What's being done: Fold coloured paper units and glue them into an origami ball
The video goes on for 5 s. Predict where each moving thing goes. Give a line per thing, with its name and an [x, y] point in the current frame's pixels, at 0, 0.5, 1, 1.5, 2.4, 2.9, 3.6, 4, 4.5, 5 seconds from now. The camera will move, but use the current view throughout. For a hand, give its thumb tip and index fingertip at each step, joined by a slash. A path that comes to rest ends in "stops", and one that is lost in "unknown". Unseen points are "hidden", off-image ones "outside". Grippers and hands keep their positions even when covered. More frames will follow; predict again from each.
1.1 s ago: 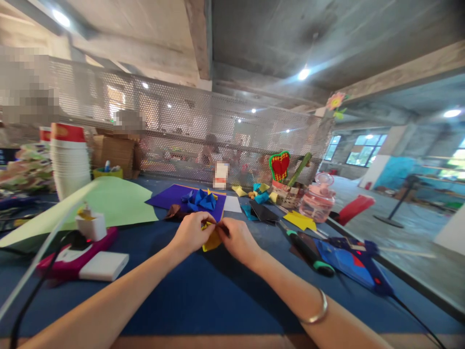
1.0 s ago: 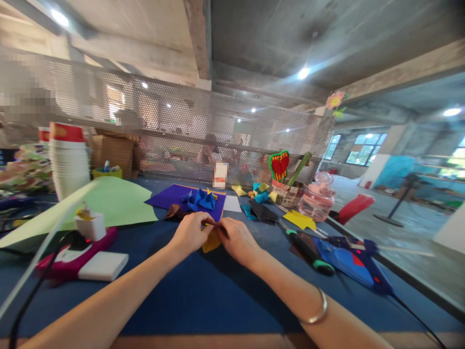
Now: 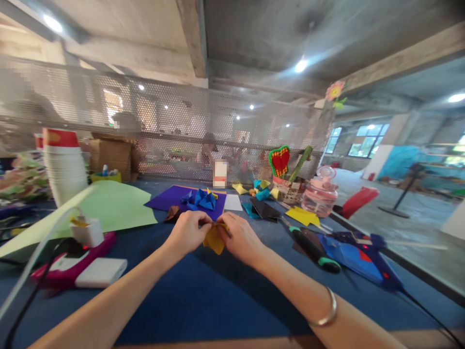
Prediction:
yellow folded paper unit: [214, 239] [215, 237] [216, 223] [216, 234] [214, 230] [214, 229] [216, 232] [216, 232] [214, 230] [213, 228]
blue hot glue gun: [372, 251] [372, 251] [372, 251] [372, 251] [372, 251] [372, 251] [372, 251] [372, 251] [375, 247] [379, 243]
left hand: [209, 222]/[213, 225] [214, 224]/[215, 227] [208, 218]/[209, 219] [218, 222]/[218, 219] [219, 220]/[216, 221] [217, 220]/[214, 220] [219, 222]/[217, 223] [218, 224]/[216, 225] [214, 221]/[213, 221] [212, 221]/[213, 219]

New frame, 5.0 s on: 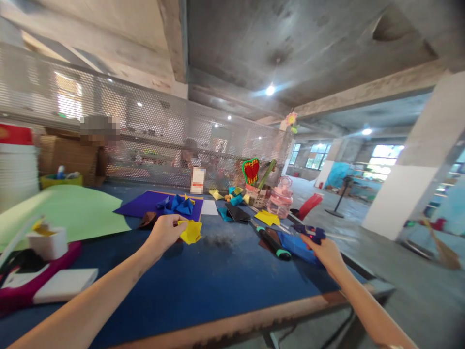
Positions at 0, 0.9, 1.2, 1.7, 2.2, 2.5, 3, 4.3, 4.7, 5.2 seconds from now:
blue hot glue gun: [314, 236] [214, 229] [211, 232] [211, 232] [212, 233] [214, 233] [214, 235] hidden [310, 240] [310, 240]
right hand: [302, 234]/[308, 243] [207, 235]/[214, 239] [206, 236]/[212, 240] [207, 237]/[213, 240] stops

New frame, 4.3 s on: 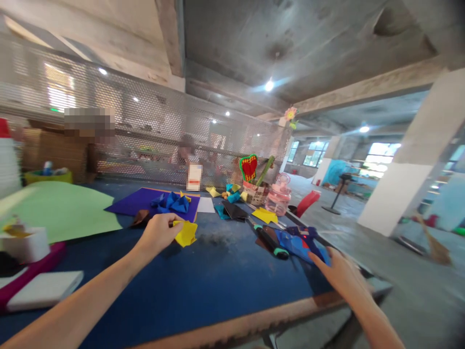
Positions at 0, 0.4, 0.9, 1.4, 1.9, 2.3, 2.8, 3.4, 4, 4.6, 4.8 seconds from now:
yellow folded paper unit: [186, 233] [187, 235] [190, 233] [189, 240] [189, 245] [186, 246] [187, 244] [191, 225] [191, 238] stops
left hand: [183, 224]/[184, 225] [184, 225]/[187, 226] [188, 225]/[190, 226] [187, 229]/[190, 231] [186, 233]/[190, 235] [184, 232]/[189, 235] [187, 229]/[188, 232] [189, 223]/[188, 219] [191, 226]/[188, 228] stops

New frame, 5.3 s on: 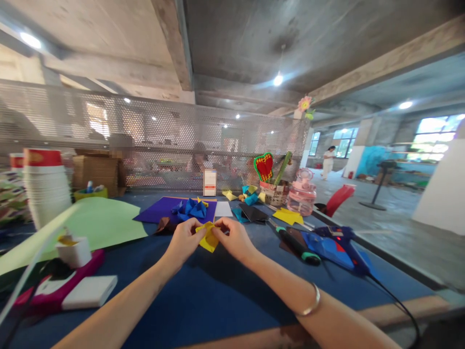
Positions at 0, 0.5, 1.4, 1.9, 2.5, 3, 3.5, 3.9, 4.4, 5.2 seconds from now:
blue hot glue gun: [343, 241] [343, 241] [343, 241] [343, 241] [340, 240] [328, 224] [234, 246] stops
left hand: [210, 227]/[204, 232] [211, 227]/[211, 227] [216, 226]/[216, 227] [209, 225]/[206, 224] [207, 226]/[211, 228] [206, 227]/[212, 228] [206, 229]/[209, 239] stops
right hand: [214, 229]/[212, 230] [215, 230]/[213, 231] [217, 228]/[216, 227] [272, 231]/[269, 223] [335, 245]/[341, 246] [310, 227]/[311, 234] [235, 250]/[237, 248] [238, 249]/[235, 245] [241, 249]/[237, 248] [240, 252]/[241, 251]

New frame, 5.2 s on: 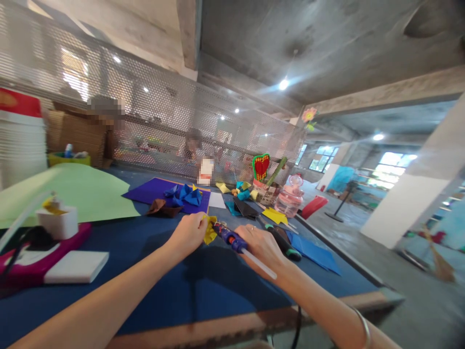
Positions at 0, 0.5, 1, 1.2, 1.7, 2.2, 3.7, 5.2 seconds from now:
blue hot glue gun: [232, 238] [234, 239] [230, 240] [234, 240] [322, 227] [322, 243] [328, 245] [328, 245]
right hand: [237, 243]/[238, 242] [239, 243]/[241, 242] [238, 242]/[236, 241] [241, 245]/[240, 242] [309, 227]/[307, 233] [316, 251]/[320, 257] [217, 226]/[209, 226] [215, 229]/[215, 232]

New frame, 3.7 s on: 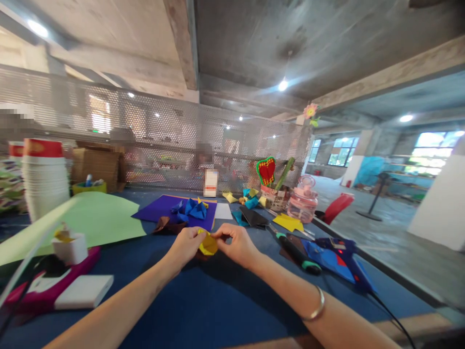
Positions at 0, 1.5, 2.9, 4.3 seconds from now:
yellow folded paper unit: [208, 243] [210, 255] [215, 238] [205, 236]
left hand: [208, 232]/[212, 237] [206, 240]/[209, 245] [213, 238]/[214, 230] [206, 230]/[202, 229]
right hand: [219, 240]/[210, 240] [217, 243]/[217, 247] [218, 233]/[209, 235] [226, 228]/[225, 235]

